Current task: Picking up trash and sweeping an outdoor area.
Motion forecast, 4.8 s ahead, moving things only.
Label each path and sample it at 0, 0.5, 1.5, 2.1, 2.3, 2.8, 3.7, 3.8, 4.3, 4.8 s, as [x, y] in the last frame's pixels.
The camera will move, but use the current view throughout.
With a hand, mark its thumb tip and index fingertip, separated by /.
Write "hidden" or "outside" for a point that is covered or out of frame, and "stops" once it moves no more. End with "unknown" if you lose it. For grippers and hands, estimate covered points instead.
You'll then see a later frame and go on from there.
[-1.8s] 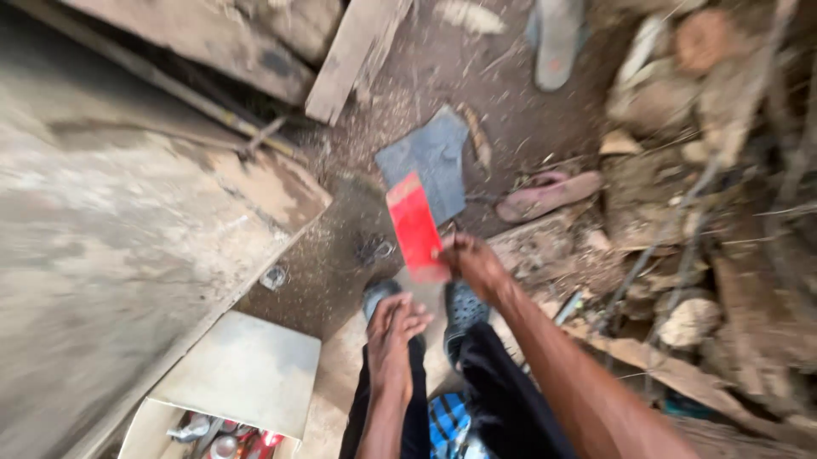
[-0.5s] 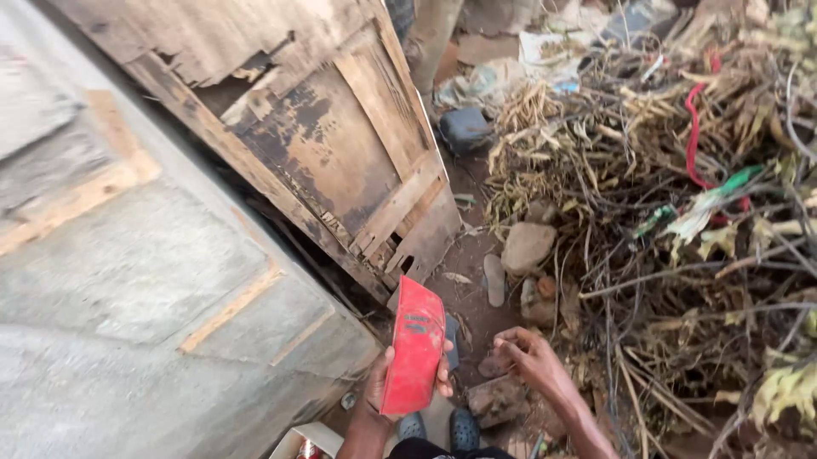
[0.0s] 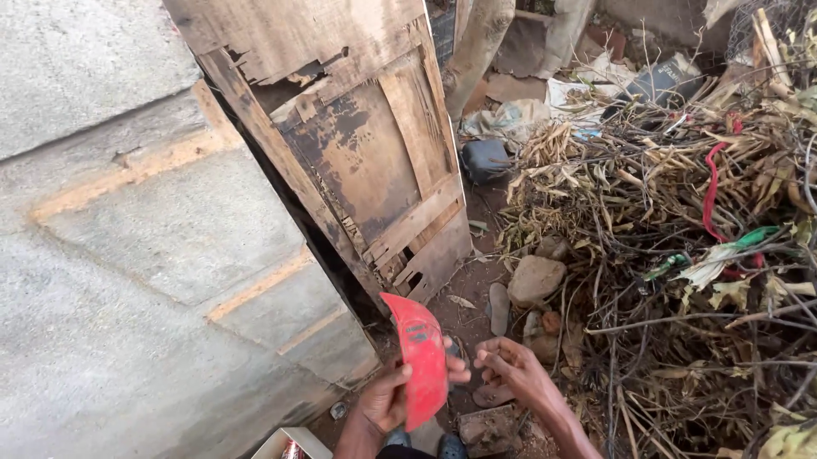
red plastic shard: [420, 357] [428, 348] [387, 391] outside outside outside outside outside outside outside
left hand: [402, 364]/[446, 344] [446, 382]/[437, 329] [317, 431]/[324, 402] outside outside outside outside outside outside outside
right hand: [483, 351]/[478, 353] [442, 399]/[460, 323] [404, 398]/[379, 408] outside outside outside outside outside outside outside

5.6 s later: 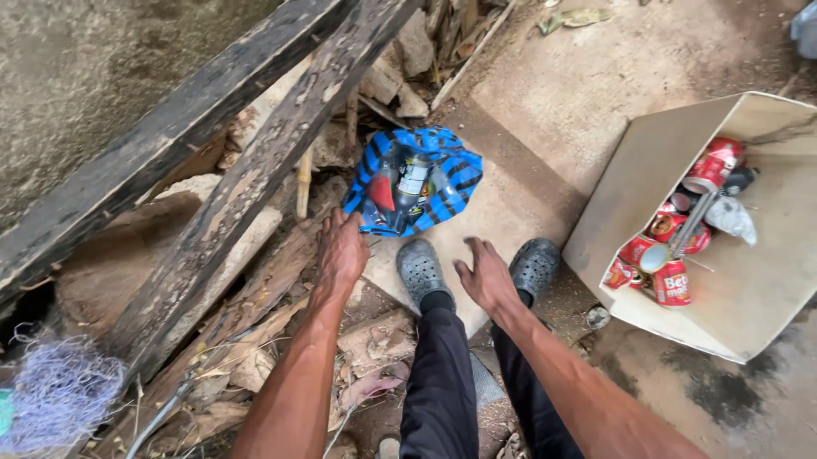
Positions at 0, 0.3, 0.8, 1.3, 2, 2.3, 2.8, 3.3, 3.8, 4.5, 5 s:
grey textured sheet: [485, 381] [485, 381] [485, 381] [485, 381] [485, 381] [485, 381] [485, 381] [485, 381] [485, 381] [485, 381] [459, 404]
left hand: [359, 238]/[358, 217] [401, 233]/[390, 203] [585, 248]/[561, 199] unknown
right hand: [457, 262]/[468, 240] [515, 296]/[521, 277] outside/[814, 218] unknown

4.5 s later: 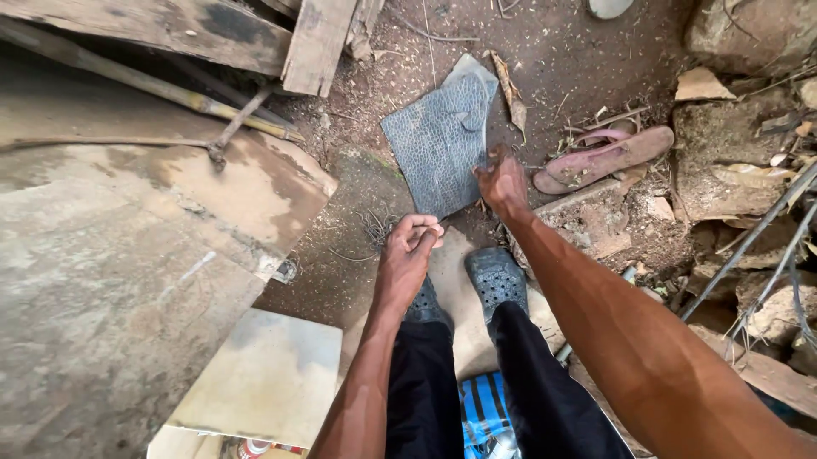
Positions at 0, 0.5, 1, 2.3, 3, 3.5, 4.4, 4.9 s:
grey textured sheet: [442, 138] [441, 147] [505, 212] outside outside outside outside outside
left hand: [435, 229]/[436, 223] [426, 253]/[429, 244] outside unknown
right hand: [482, 167]/[492, 154] [484, 160]/[480, 162] [646, 382]/[636, 348] unknown

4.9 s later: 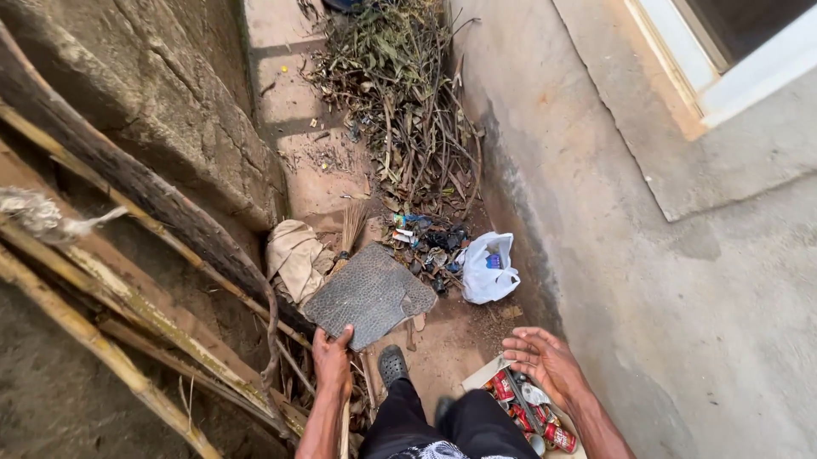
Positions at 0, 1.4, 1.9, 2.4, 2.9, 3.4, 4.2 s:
grey textured sheet: [369, 296] [327, 257] [330, 254] [377, 270] stops
straw hand broom: [350, 237] [350, 237] [364, 227] [405, 209] [416, 230] [410, 244] [399, 261]
small green and white carton: [405, 235] [405, 235] [405, 235] [405, 235] [405, 235] [394, 244] [381, 250]
bunch of dry leaves and scraps: [430, 259] [430, 259] [430, 259] [430, 259] [411, 256] [407, 254] [399, 261]
left hand: [350, 327]/[340, 316] [322, 275]/[310, 278] [326, 268]/[311, 267] [369, 284]/[362, 286] [371, 285]/[359, 284] stops
right hand: [527, 332]/[518, 332] [357, 247]/[370, 241] [359, 244]/[364, 241] [426, 222]/[426, 213] [425, 240]/[429, 237] [416, 257]/[420, 251] [400, 275]/[406, 267]

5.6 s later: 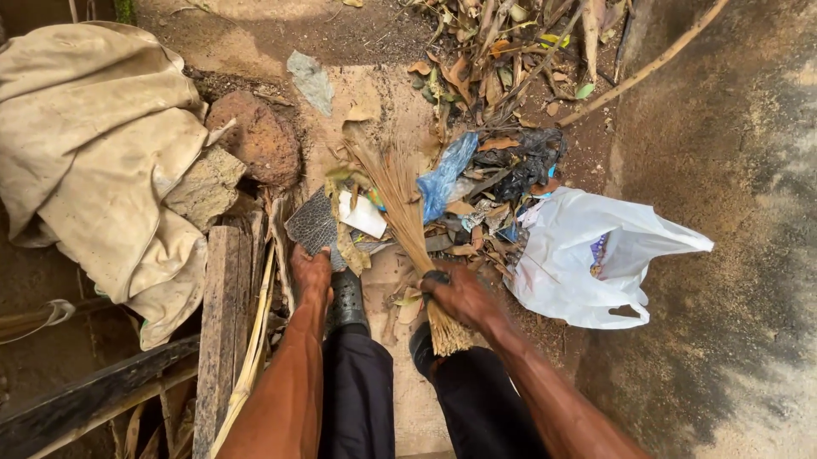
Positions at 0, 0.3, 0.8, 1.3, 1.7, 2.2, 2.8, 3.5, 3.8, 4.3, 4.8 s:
grey textured sheet: [329, 222] [328, 226] [317, 229] [258, 191] [273, 147] [382, 164] [387, 154] [357, 133] [347, 117] [315, 100] [245, 101]
straw hand broom: [406, 229] [400, 244] [397, 248] [391, 247] [468, 214] [546, 265] [623, 268] [566, 278] [726, 269] outside [599, 245]
small green and white carton: [363, 213] [356, 220] [347, 219] [298, 186] [315, 139] [406, 183] [411, 180] [373, 157] [358, 147] [311, 150] [221, 153]
bunch of dry leaves and scraps: [389, 204] [390, 206] [388, 201] [368, 136] [422, 57] [504, 119] [524, 118] [462, 87] [396, 87] [370, 101] [310, 93]
crumpled blue plastic wrapper: [446, 175] [442, 179] [452, 174] [457, 144] [532, 55] stops
left hand: [326, 250]/[299, 244] [327, 252]/[314, 254] [315, 258]/[299, 256] [252, 230]/[225, 248] [270, 209]/[234, 217] [380, 237]/[359, 236] [379, 216]/[361, 217] [352, 198]/[338, 190] [339, 198]/[323, 181] [297, 203]/[283, 175] [227, 214]/[206, 190]
right hand: [423, 286]/[430, 274] [411, 300]/[425, 281] [415, 339]/[419, 312] [391, 393]/[433, 316] [456, 457]/[504, 341] outside/[551, 358] outside/[624, 379] outside/[607, 434] outside outside/[802, 406] [607, 373]/[621, 307]

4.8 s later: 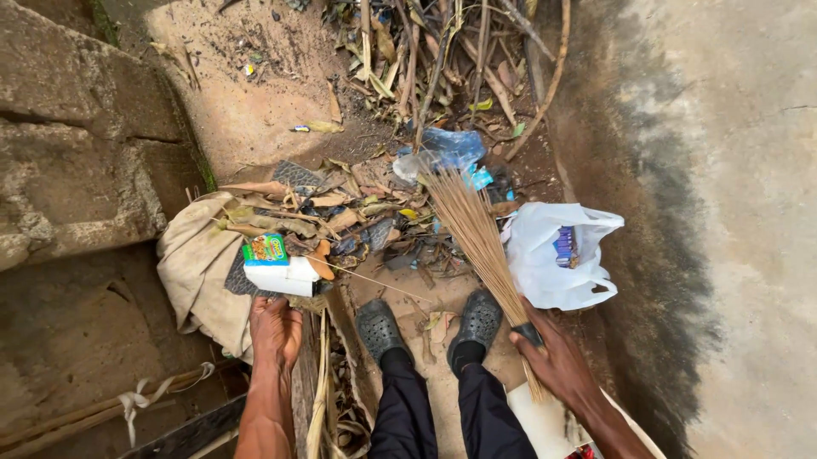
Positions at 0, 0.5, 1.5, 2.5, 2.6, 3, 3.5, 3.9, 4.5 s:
grey textured sheet: [283, 233] [256, 244] [398, 236] [497, 235] [500, 235] [514, 235] [512, 227] [519, 233] [539, 244]
straw hand broom: [485, 261] [422, 227] hidden [490, 214] stops
small green and white carton: [277, 264] [248, 277] [381, 265] [481, 252] [484, 252] [504, 251] [508, 242] [522, 250] [564, 259]
bunch of dry leaves and scraps: [317, 217] [282, 229] [421, 231] [521, 245] [526, 248] [544, 250] [546, 247] [556, 255] [567, 269]
left hand: [286, 296]/[273, 286] [262, 309]/[248, 290] [369, 291]/[359, 281] [452, 260]/[452, 253] [457, 257]/[459, 252] [479, 250]/[476, 251] [481, 240]/[476, 230] [495, 248]/[479, 229] [514, 257]/[518, 252]
right hand: [512, 336]/[524, 294] [459, 282]/[463, 245] [572, 290]/[585, 264] [554, 378]/[542, 334] [579, 365]/[568, 352] [615, 294]/[612, 298] [579, 318]/[576, 320] [587, 321]/[585, 321] [574, 318]/[566, 330]

